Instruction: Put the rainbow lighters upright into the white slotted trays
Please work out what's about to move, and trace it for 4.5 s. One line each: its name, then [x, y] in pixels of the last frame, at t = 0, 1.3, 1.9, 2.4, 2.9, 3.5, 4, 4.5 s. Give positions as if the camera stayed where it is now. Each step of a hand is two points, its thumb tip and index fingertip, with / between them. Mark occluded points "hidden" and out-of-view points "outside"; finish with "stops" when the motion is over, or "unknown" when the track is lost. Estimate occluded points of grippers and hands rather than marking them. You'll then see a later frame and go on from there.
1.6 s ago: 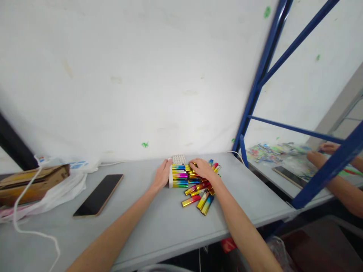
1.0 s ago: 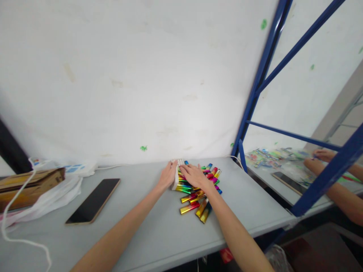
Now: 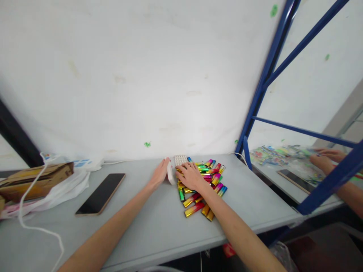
white slotted tray: [180, 160] [180, 160] [180, 160] [179, 160] [168, 167] [155, 202] [170, 183] [165, 184]
right hand: [176, 173]/[175, 168] [176, 173]/[176, 168] [185, 167]/[184, 167] [189, 159]/[187, 156] [189, 161]/[188, 158] [189, 158]/[190, 154] [185, 159]/[187, 159] [182, 159]/[187, 168]

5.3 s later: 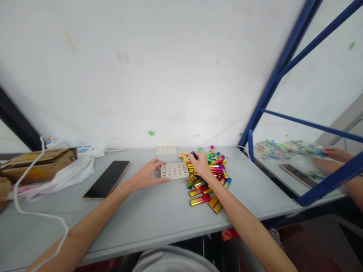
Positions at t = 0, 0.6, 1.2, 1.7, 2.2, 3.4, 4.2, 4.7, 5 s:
blue and gold lighter: [195, 156] [180, 162] [169, 161] [166, 161] stops
magenta and gold lighter: hidden hidden hidden hidden [201, 156] [196, 154] [183, 154] stops
right hand: [188, 153]/[193, 161] [178, 158]/[184, 164] [166, 162]/[172, 165] [180, 156]/[178, 155] [198, 160]/[198, 160] [198, 147]/[200, 155] [183, 143]/[182, 159] [185, 144]/[187, 160] [184, 146]/[185, 160]

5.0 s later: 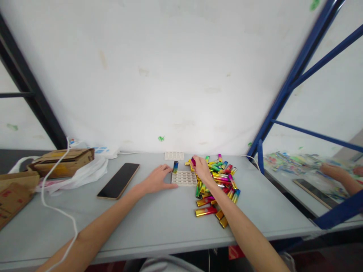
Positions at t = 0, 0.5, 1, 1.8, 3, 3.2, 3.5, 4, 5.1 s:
magenta and gold lighter: [193, 162] [181, 171] [175, 171] [175, 168] stops
green and gold lighter: hidden hidden hidden [209, 165] [190, 162] [189, 164] [190, 164] [182, 173] [175, 172]
right hand: [193, 152]/[193, 167] [177, 167]/[180, 169] [173, 170]/[176, 171] [210, 166]/[209, 167] [183, 157]/[189, 168] [183, 162]/[188, 171] [184, 160]/[189, 171] [178, 166]/[180, 172] unknown

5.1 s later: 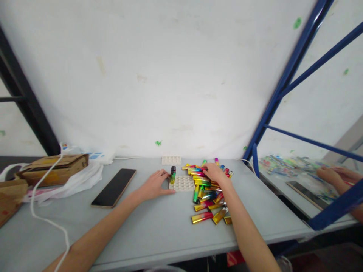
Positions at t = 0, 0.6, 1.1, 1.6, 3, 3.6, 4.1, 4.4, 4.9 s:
green and gold lighter: hidden [211, 168] [200, 161] [194, 170] [186, 172] [174, 178] stops

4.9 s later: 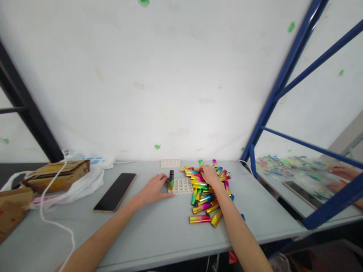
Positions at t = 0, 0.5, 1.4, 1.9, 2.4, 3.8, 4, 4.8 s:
red and gold lighter: [200, 171] [204, 164] [187, 169] [187, 174] [187, 177] [170, 190] [168, 192] [168, 192]
right hand: [201, 171]/[199, 170] [202, 161]/[203, 158] [187, 162]/[185, 165] [183, 167]/[187, 177] [182, 169]/[187, 180] [170, 187]/[176, 188] [185, 172]/[186, 177] [192, 164]/[193, 166]

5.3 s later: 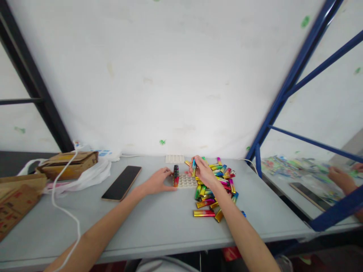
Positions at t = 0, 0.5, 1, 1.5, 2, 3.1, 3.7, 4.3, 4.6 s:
white slotted tray: [185, 181] [185, 181] [185, 182] [184, 188] stops
blue and gold lighter: [194, 167] [194, 167] [193, 170] [194, 169] [185, 174] [181, 175] stops
right hand: [195, 156]/[192, 163] [187, 162]/[190, 172] [187, 167]/[190, 174] [188, 167]/[190, 172] [181, 170]/[187, 177] [191, 169]/[191, 169] [198, 157]/[195, 158] [191, 160]/[191, 170] [189, 162]/[193, 172]

